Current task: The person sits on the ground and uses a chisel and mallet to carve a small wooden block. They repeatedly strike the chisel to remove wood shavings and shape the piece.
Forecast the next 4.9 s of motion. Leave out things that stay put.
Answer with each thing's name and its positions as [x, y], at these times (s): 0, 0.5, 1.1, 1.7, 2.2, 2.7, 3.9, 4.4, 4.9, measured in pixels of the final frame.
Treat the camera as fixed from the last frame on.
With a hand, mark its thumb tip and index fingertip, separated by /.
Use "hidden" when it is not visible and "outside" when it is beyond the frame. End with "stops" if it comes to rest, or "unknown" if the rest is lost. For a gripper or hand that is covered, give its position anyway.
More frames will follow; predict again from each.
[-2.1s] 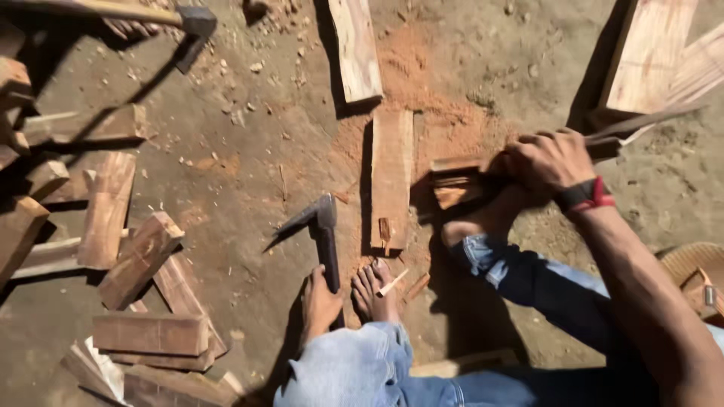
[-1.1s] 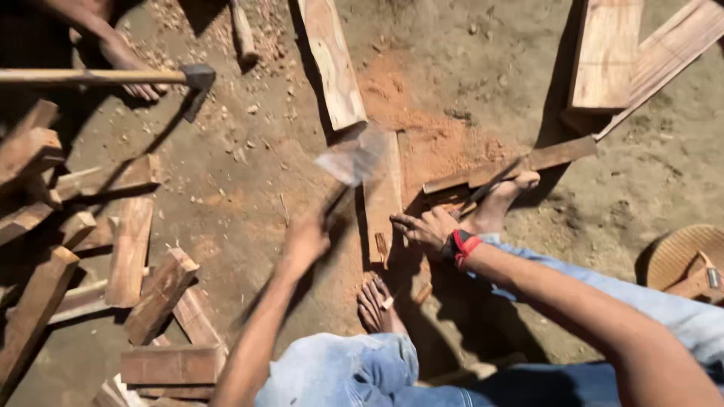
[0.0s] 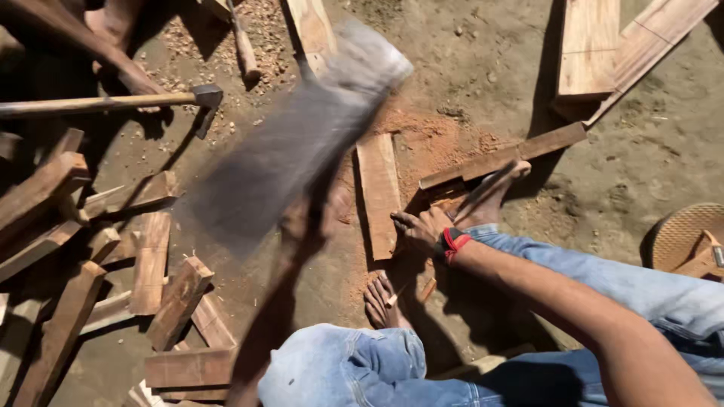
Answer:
steel adze with dark handle: [311, 141] [364, 190] [347, 192] [330, 260] [327, 260] [291, 214] [44, 185] [42, 127] outside
chisel with red-capped handle: [481, 194] [483, 193] [487, 198] [593, 121] [505, 124] [356, 96] [349, 119] [352, 118] [358, 121]
notched wooden block: [498, 161] [498, 161] [498, 161] [482, 158] [418, 162] [412, 168] stops
left hand: [336, 208]/[331, 193] [356, 240]/[353, 231] [355, 251]/[349, 239] [375, 304]/[364, 303] [352, 305]/[355, 298] [330, 254]/[323, 258] [206, 184]/[191, 173] [24, 196]/outside [164, 186]/[145, 160]
right hand: [411, 235]/[405, 230] [415, 236]/[406, 226] [420, 238]/[404, 227] [508, 145]/[500, 136] [428, 153]/[417, 139] [348, 100]/[343, 70] [320, 130]/[343, 125] [328, 129]/[343, 120] [339, 131]/[354, 127]

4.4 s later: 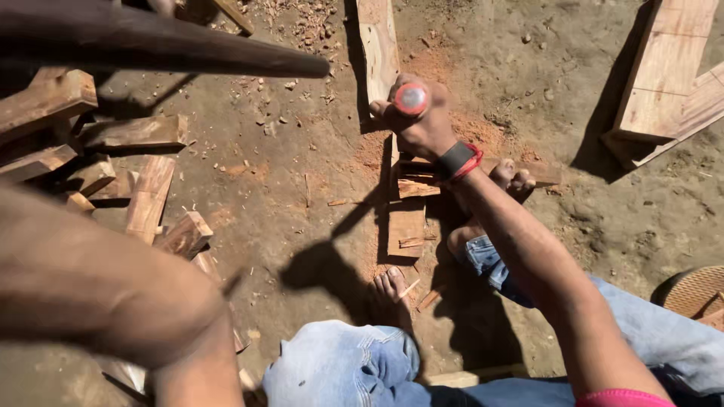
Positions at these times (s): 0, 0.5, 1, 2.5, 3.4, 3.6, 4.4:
steel adze with dark handle: [136, 40] [49, 125] [193, 189] [80, 114] [267, 182] [273, 190] [244, 134]
chisel with red-capped handle: [409, 103] [408, 107] [435, 69] [432, 111] [465, 87] [462, 92] [447, 96]
left hand: [104, 116]/[76, 60] [235, 136]/[218, 102] [302, 159]/[289, 178] [308, 112]/[291, 95] [342, 175]/[337, 186] [352, 176]/[347, 188] [203, 149]/[201, 138]
right hand: [382, 109]/[399, 102] [386, 113]/[402, 111] [394, 69]/[409, 85] [405, 120]/[421, 123] [425, 73]/[448, 87] [427, 84]/[450, 95] [419, 92]/[434, 96]

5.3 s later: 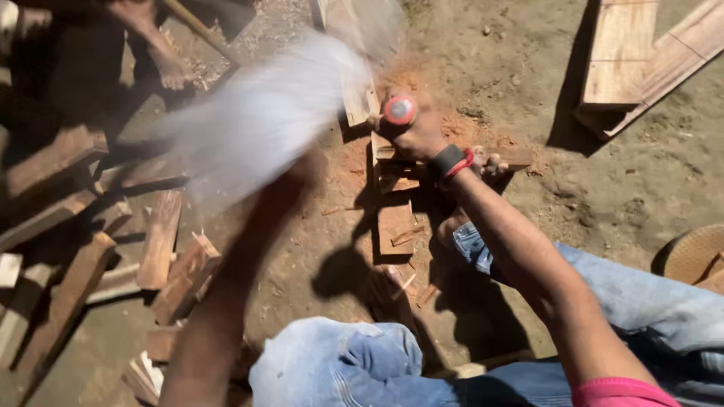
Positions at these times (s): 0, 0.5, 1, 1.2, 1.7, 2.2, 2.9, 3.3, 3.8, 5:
steel adze with dark handle: [266, 119] [220, 180] [251, 237] [255, 242] [255, 246] [258, 252] [330, 134] [158, 52] [70, 177] [215, 215]
chisel with red-capped handle: [398, 113] [339, 84] [451, 76] [444, 87] [442, 95] [450, 91] [404, 121] [388, 127] [392, 131] [435, 77]
left hand: [330, 148]/[317, 132] [308, 170]/[299, 168] [319, 191]/[304, 196] [320, 191]/[304, 195] [321, 194]/[303, 198] [325, 197]/[307, 201] [318, 182]/[332, 157] [142, 149]/[98, 106] [194, 125]/[172, 91] [297, 186]/[282, 192]
right hand: [381, 124]/[394, 121] [328, 100]/[332, 94] [425, 66]/[433, 74] [414, 82]/[431, 94] [416, 86]/[431, 97] [420, 86]/[437, 96] [386, 131]/[393, 104] [366, 143]/[383, 140] [389, 147]/[384, 133] [400, 72]/[420, 86]

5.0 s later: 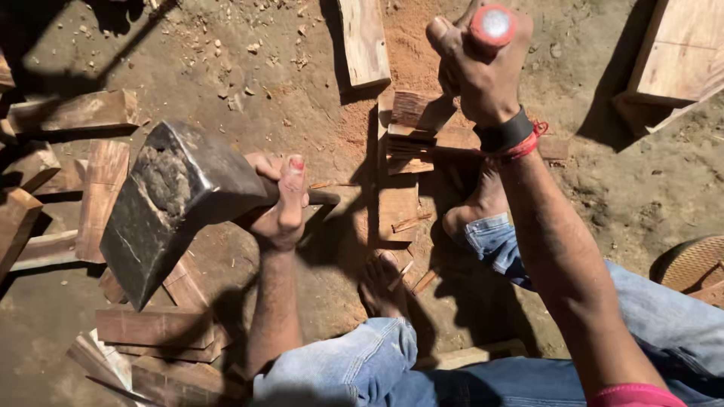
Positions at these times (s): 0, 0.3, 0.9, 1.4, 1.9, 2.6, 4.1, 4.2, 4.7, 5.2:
steel adze with dark handle: [187, 198] [202, 195] [233, 200] [186, 45] [201, 103] [217, 162] [254, 160] [259, 159] [74, 59] outside
chisel with red-capped handle: [484, 40] [446, 33] [467, 34] [447, 63] [440, 72] [554, 71] [465, 55] [462, 54] [435, 57] [467, 79]
left hand: [294, 164]/[274, 170] [309, 158]/[295, 167] [334, 171]/[322, 177] [344, 88]/[344, 89] [364, 24]/[363, 8] [320, 147]/[321, 151] [348, 149]/[343, 137] [357, 148]/[351, 134] [337, 88]/[343, 81] [362, 36]/[351, 62]
right hand: [441, 27]/[461, 49] [403, 25]/[422, 37] [419, 35]/[440, 42] [417, 67]/[435, 72] [409, 78]/[430, 80] [526, 43]/[524, 66] [429, 45]/[444, 54] [423, 47]/[440, 59] [402, 55]/[423, 52] [423, 74]/[430, 73]

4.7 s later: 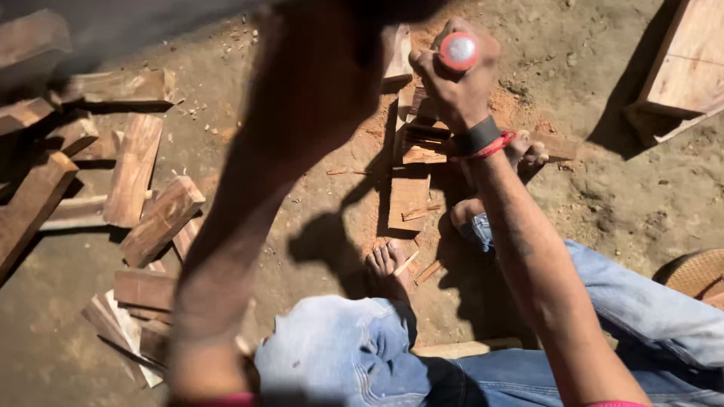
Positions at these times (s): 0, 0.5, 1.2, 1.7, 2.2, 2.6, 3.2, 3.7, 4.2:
steel adze with dark handle: [147, 23] outside outside outside [333, 95] [256, 156] [368, 64] [383, 104] [287, 107]
chisel with red-capped handle: [456, 55] [485, 78] [454, 80] [451, 85] [433, 111] [517, 68] hidden hidden [481, 20]
left hand: [365, 69]/[371, 65] [395, 12]/[383, 37] [413, 52]/[406, 51] [404, 69]/[392, 22] [382, 136]/[378, 129] [334, 128]/[326, 144] [364, 126]/[375, 109] [366, 98]/[371, 67] [367, 118]/[366, 105]
right hand: [426, 52]/[446, 51] [443, 70]/[451, 70] [425, 78]/[439, 77] [416, 93]/[427, 87] [409, 67]/[404, 67] [499, 48]/[513, 69] [431, 79]/[429, 66] [412, 93]/[421, 69] outside/[482, 8]

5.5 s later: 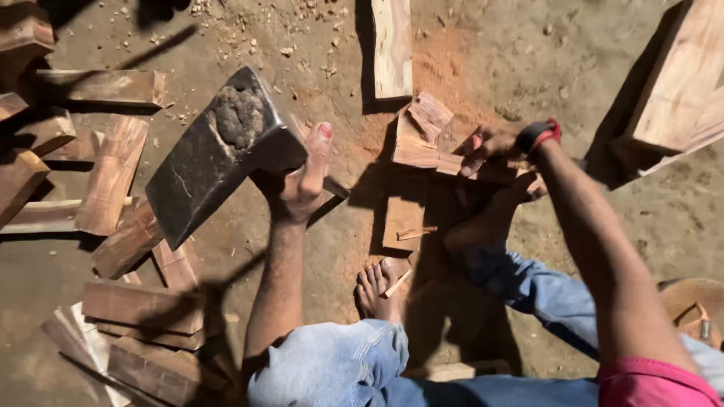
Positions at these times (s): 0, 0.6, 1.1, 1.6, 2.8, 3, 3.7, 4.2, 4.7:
steel adze with dark handle: [232, 147] [222, 155] [234, 152] [237, 160] [125, 151] [118, 47] [400, 108] [362, 155] [254, 142]
chisel with red-capped handle: [475, 145] [563, 65] [517, 113] [508, 109] [483, 111] [452, 113] [457, 124] [445, 138] [434, 151]
left hand: [321, 131]/[315, 143] [312, 130]/[308, 142] [326, 133]/[317, 142] [329, 134]/[325, 155] [293, 112]/[290, 111] [334, 96]/[325, 82] [391, 167]/[395, 130] [360, 181]/[361, 158] [343, 142]/[347, 144]
right hand: [475, 168]/[470, 152] [522, 89]/[529, 68] [500, 88]/[507, 100] [482, 90]/[494, 105] [441, 107]/[457, 114] [419, 111]/[434, 109] [417, 126]/[427, 120] [398, 149]/[410, 147] [401, 138]/[416, 144]

